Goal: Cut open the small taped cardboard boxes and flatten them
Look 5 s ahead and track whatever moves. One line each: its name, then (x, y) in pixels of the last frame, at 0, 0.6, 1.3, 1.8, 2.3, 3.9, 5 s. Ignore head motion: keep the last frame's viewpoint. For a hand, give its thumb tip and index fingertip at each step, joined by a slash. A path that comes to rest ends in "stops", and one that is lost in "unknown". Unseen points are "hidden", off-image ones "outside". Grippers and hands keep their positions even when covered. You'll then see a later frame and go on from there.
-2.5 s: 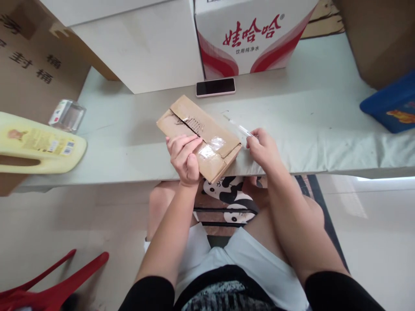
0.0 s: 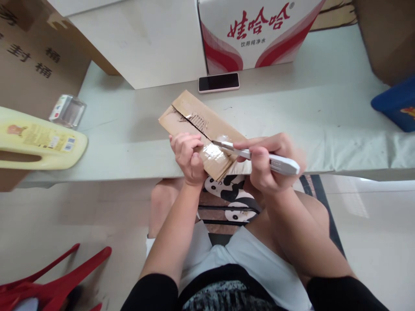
white utility knife: (261, 157) (267, 159) (263, 158) (284, 137) (251, 128) stops
small taped cardboard box: (202, 135) (204, 135) (205, 136) (207, 135) (200, 132) (193, 130) (188, 135)
left hand: (194, 154)/(202, 150) (194, 154)/(202, 151) (195, 153)/(203, 151) (195, 152)/(202, 148) (217, 169)/(189, 140) (151, 156)/(159, 158) unknown
right hand: (253, 150)/(244, 155) (261, 144)/(243, 150) (256, 148)/(243, 157) (276, 129)/(269, 136) (238, 145)/(237, 140) (232, 130)/(232, 139) (253, 120)/(240, 131)

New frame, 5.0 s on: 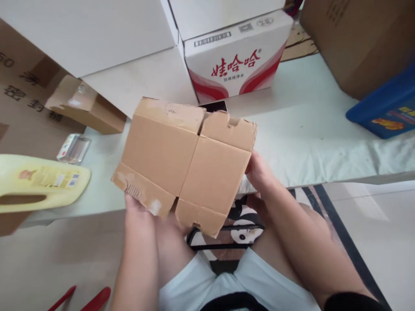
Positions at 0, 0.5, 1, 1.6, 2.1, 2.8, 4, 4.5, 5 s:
small taped cardboard box: (185, 164) (202, 154) outside hidden hidden hidden (298, 45) stops
small taped cardboard box: (88, 105) (88, 105) (88, 105) (88, 105) (88, 105) (133, 155) (196, 161) (173, 133) (202, 143)
right hand: (241, 146)/(232, 155) (234, 157)/(238, 165) (349, 87)/(351, 94) (209, 117)/(209, 119) (94, 126)/(93, 124) (104, 153)/(126, 139) (223, 162)/(218, 147) (216, 175)/(212, 143) (227, 149)/(223, 146)

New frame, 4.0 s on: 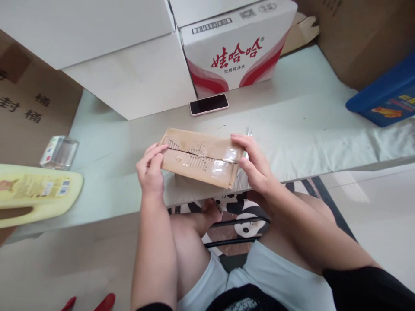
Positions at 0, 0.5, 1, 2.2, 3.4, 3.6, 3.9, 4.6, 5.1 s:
white utility knife: (249, 135) (249, 135) hidden (253, 131) (253, 176) (259, 178) (253, 176) (254, 182) (260, 175)
small taped cardboard box: (201, 158) (175, 129) (205, 140) (209, 142) stops
left hand: (157, 155)/(161, 148) (162, 147)/(174, 150) (199, 153)/(197, 159) (204, 162)/(210, 148) stops
right hand: (238, 157)/(229, 142) (232, 172)/(224, 138) (240, 143)/(233, 140) (254, 142)/(246, 133) (245, 177)/(236, 169) (244, 174)/(235, 169) (236, 168)/(229, 169) (240, 171)/(232, 173) (242, 166)/(235, 168)

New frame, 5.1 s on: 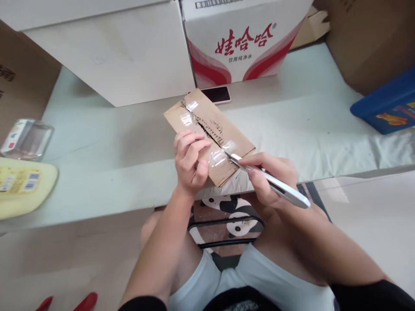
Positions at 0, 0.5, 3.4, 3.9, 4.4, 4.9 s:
white utility knife: (269, 180) (280, 172) hidden hidden (234, 144) (234, 144)
small taped cardboard box: (209, 136) (200, 131) (196, 135) (190, 135) outside (298, 8)
left hand: (203, 162)/(210, 147) (195, 167)/(173, 141) (143, 138)/(160, 138) (122, 141)/(138, 125) (118, 138)/(128, 138) (124, 131)/(120, 133)
right hand: (249, 169)/(240, 170) (267, 180)/(259, 163) (260, 138)/(255, 134) (255, 144)/(257, 152) outside/(414, 131) (272, 108)/(276, 107)

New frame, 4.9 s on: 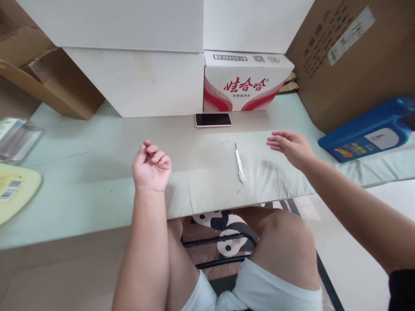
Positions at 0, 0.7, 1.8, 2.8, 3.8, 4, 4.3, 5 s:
small taped cardboard box: (60, 84) (60, 84) (60, 84) (180, 166) (201, 165) (201, 164) (200, 163) (178, 146)
left hand: (146, 144)/(146, 145) (30, 189)/(48, 163) (74, 183)/(71, 187) (16, 198)/(49, 174) (167, 153)/(163, 142) (166, 152)/(167, 145) (164, 154)/(166, 144) (139, 155)/(143, 149)
right hand: (270, 137)/(272, 136) (79, 189)/(58, 180) (68, 111)/(50, 92) (176, 160)/(178, 138) (250, 163)/(231, 156) (235, 168)/(232, 150) (241, 167)/(234, 143) (237, 155)/(223, 148)

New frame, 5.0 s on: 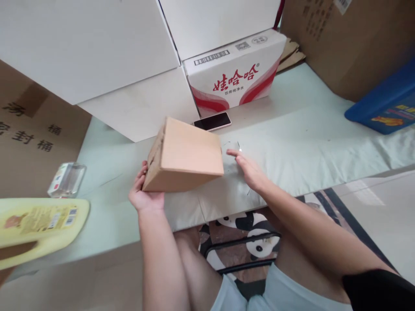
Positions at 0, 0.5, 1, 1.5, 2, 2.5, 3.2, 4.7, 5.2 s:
white utility knife: (239, 149) (246, 149) (253, 149) (260, 149) (248, 169) (235, 182) (264, 161) (246, 148) (246, 148)
small taped cardboard box: (183, 156) (204, 149) (193, 162) (193, 163) (190, 162) (188, 163) (193, 162) (184, 165) (196, 167)
left hand: (146, 175)/(149, 169) (200, 176)/(206, 186) (195, 186)/(201, 169) (193, 186)/(201, 169) (193, 186)/(201, 170) (194, 186)/(201, 172) (191, 185)/(198, 172) (149, 178)/(158, 178) (153, 173)/(152, 172)
right hand: (234, 158)/(223, 151) (233, 169)/(225, 151) (230, 161)/(226, 154) (250, 148)/(245, 137) (224, 165)/(227, 166) (211, 177)/(213, 177) (247, 152)/(245, 153) (226, 162)/(229, 169) (238, 153)/(239, 168)

